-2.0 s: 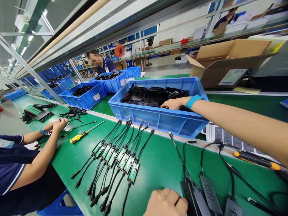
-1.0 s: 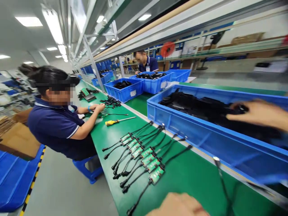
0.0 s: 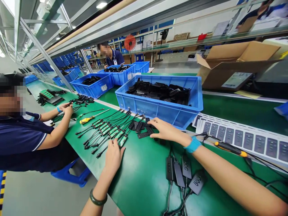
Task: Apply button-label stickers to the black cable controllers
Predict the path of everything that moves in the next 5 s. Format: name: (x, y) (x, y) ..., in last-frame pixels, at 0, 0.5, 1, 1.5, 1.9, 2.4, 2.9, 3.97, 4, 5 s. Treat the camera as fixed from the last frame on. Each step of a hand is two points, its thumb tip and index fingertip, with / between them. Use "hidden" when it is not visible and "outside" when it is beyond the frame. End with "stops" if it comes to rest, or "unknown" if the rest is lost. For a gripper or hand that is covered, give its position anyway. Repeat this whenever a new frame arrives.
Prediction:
cable controller with green circuit board: (122, 140) (122, 142) (139, 153) (142, 155) (143, 155) (169, 171) (171, 170) stops
cable controller with green circuit board: (119, 135) (119, 135) (119, 135) (119, 135) (119, 135) (119, 135) (120, 135) (150, 156) (150, 156) (163, 170)
black three-button cover: hidden (154, 130) (146, 158) (144, 156) (143, 155) (169, 171) (171, 170) stops
black three-button cover: hidden hidden hidden hidden (163, 137) (163, 137) (163, 137) (151, 155) (152, 156) (165, 170)
left hand: (123, 145)/(119, 140) (125, 147)/(125, 148) (152, 168)/(149, 156) (151, 166)/(150, 159) (146, 163)/(149, 165) (168, 185)/(164, 170) (122, 143)/(120, 140) (159, 170)/(155, 153) (159, 171)/(155, 153) (161, 178)/(161, 167)
right hand: (151, 136)/(148, 125) (151, 132)/(152, 129) (147, 149)/(148, 147) (145, 148)/(148, 144) (146, 147)/(144, 151) (189, 126)/(193, 119) (161, 141)/(164, 137) (150, 147)/(152, 146) (150, 147)/(151, 146) (194, 120)/(184, 121)

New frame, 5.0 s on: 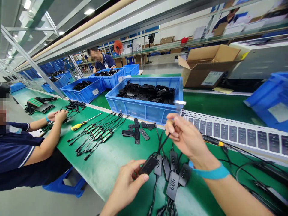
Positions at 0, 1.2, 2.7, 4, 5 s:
cable controller with green circuit board: (148, 167) (156, 164) hidden hidden hidden
cable controller with green circuit board: (107, 137) (113, 138) (138, 150) (157, 169) (157, 169)
cable controller with green circuit board: (105, 134) (105, 134) (105, 134) (111, 135) (135, 148)
black three-button cover: (144, 134) (133, 135) (138, 150) (157, 169) (157, 169)
black three-button cover: hidden hidden hidden (138, 135) (136, 148)
left hand: (150, 175)/(150, 165) (115, 142)/(116, 142) (140, 157)/(143, 151) (113, 139)/(114, 142) (139, 155)/(142, 152)
right hand: (170, 119)/(165, 120) (137, 132)/(134, 131) (146, 135)/(141, 132) (143, 129)/(140, 129) (136, 139)/(134, 143)

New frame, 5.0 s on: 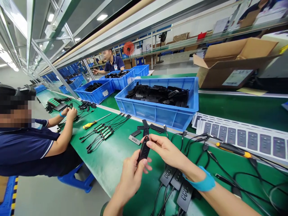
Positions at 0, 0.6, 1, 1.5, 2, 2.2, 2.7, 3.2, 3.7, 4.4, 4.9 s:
cable controller with green circuit board: (144, 151) (167, 170) hidden hidden hidden hidden hidden hidden hidden hidden hidden
cable controller with green circuit board: (108, 134) (108, 134) (108, 134) (110, 137) (134, 145) (137, 146) (140, 149) (153, 159) (159, 168) stops
cable controller with green circuit board: (105, 131) (105, 131) (105, 131) (105, 131) (105, 131) (105, 131) (105, 131) (105, 131) (107, 131) (126, 138) (136, 146)
black three-button cover: (144, 151) (167, 170) hidden hidden hidden hidden hidden hidden hidden hidden hidden
black three-button cover: (157, 128) (157, 128) (151, 127) (145, 126) (138, 144) (138, 145) (140, 149) (153, 159) (159, 168) stops
black three-button cover: hidden hidden hidden hidden hidden (157, 128) (157, 128) (157, 128) (154, 128) (147, 131) (137, 145)
left hand: (148, 158)/(151, 155) (168, 182)/(163, 172) (135, 152)/(134, 147) (113, 139)/(110, 138) (143, 155)/(141, 144) (147, 159)/(144, 145) (144, 155)/(146, 151) (154, 168)/(151, 161) (111, 137)/(109, 132) (131, 144)/(129, 137) (147, 157)/(143, 143)
right hand: (145, 141)/(143, 145) (181, 119)/(183, 116) (146, 136)/(148, 133) (150, 132)/(146, 123) (139, 138)/(141, 134) (139, 141)/(141, 138) (141, 140)/(138, 142) (171, 122)/(174, 122) (158, 131)/(158, 129) (148, 128)/(141, 128) (139, 142)/(137, 136)

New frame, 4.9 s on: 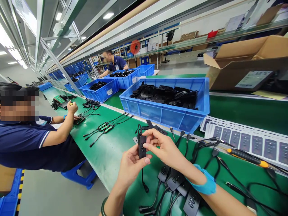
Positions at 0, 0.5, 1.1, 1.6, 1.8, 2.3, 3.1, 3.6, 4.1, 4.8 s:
cable controller with green circuit board: (141, 147) (143, 147) (150, 151) (166, 170) (166, 170) (166, 170) hidden hidden hidden hidden
cable controller with green circuit board: (108, 129) (108, 129) (108, 129) (108, 129) (110, 128) (117, 132) (146, 147) (150, 155) (155, 168) (155, 168)
cable controller with green circuit board: (104, 128) (104, 128) (104, 128) (104, 128) (104, 128) (104, 128) (104, 128) (104, 128) (104, 128) (115, 134)
black three-button cover: (143, 146) (143, 148) (150, 151) (166, 170) (166, 170) (166, 170) hidden hidden hidden hidden
black three-button cover: hidden hidden (161, 129) (161, 129) (160, 130) (156, 129) (146, 148) (150, 155) (155, 168) (155, 168)
black three-button cover: (153, 142) (153, 142) (153, 142) (153, 142) (153, 142) (153, 142) (153, 142) (153, 142) (153, 142) (152, 131)
left hand: (153, 159)/(148, 144) (148, 155)/(148, 145) (149, 158)/(150, 152) (155, 165)/(153, 155) (117, 136)/(115, 130) (122, 134)/(120, 135) (149, 155)/(150, 145) (150, 162)/(151, 154) (135, 149)/(135, 143) (118, 137)/(116, 136)
right hand: (145, 144)/(142, 137) (145, 141)/(144, 134) (168, 118)/(163, 120) (168, 128)/(168, 129) (163, 135)/(165, 133) (161, 124)/(157, 124) (147, 138)/(145, 136) (174, 117)/(170, 119) (157, 137)/(157, 134) (157, 132)/(149, 128)

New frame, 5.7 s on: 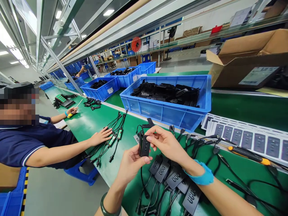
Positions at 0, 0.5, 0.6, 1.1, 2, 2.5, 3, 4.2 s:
cable controller with green circuit board: (142, 145) (144, 147) (145, 147) (160, 166) (161, 169) (161, 169) (161, 169) hidden
cable controller with green circuit board: (120, 134) (120, 134) (120, 134) (120, 134) (131, 139) (128, 140) (131, 141) (143, 149)
black three-button cover: (145, 146) (145, 147) (145, 147) (160, 166) (161, 169) (161, 169) (161, 169) hidden
black three-button cover: (143, 137) (143, 137) (143, 137) (143, 137) (143, 137) (150, 134) (148, 137) (143, 149)
left hand: (154, 158)/(152, 149) (148, 155)/(150, 146) (148, 154)/(150, 147) (160, 176)/(157, 161) (131, 146)/(131, 143) (128, 146)/(127, 142) (133, 144)/(132, 143) (145, 155)/(148, 152)
right hand: (146, 137)/(146, 137) (146, 136)/(143, 140) (146, 136)/(143, 141) (171, 116)/(168, 116) (149, 139)/(142, 133) (151, 133)/(147, 125) (149, 131)/(151, 130) (141, 142)/(142, 146)

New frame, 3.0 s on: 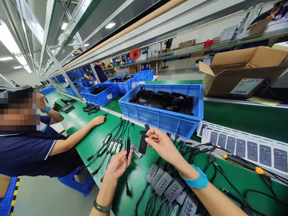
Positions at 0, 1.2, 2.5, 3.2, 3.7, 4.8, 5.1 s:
cable controller with green circuit board: (128, 148) (138, 156) (154, 170) (154, 170) hidden hidden hidden
cable controller with green circuit board: (118, 148) (118, 148) hidden (130, 145) (134, 153) (151, 172) (151, 172)
cable controller with green circuit board: (114, 146) (114, 146) (114, 146) (114, 146) (114, 146) (121, 148) (124, 146)
black three-button cover: (143, 144) (139, 156) (154, 170) (154, 170) hidden hidden hidden
black three-button cover: (136, 151) hidden (137, 143) (140, 144) (135, 154) (151, 172) (151, 172)
left hand: (130, 151)/(129, 150) (141, 162)/(144, 159) unknown
right hand: (145, 138)/(147, 137) (137, 149)/(138, 153) (138, 145)/(140, 140) (140, 138)/(142, 135) (137, 147)/(139, 143) (149, 132)/(151, 130) (150, 130)/(150, 126)

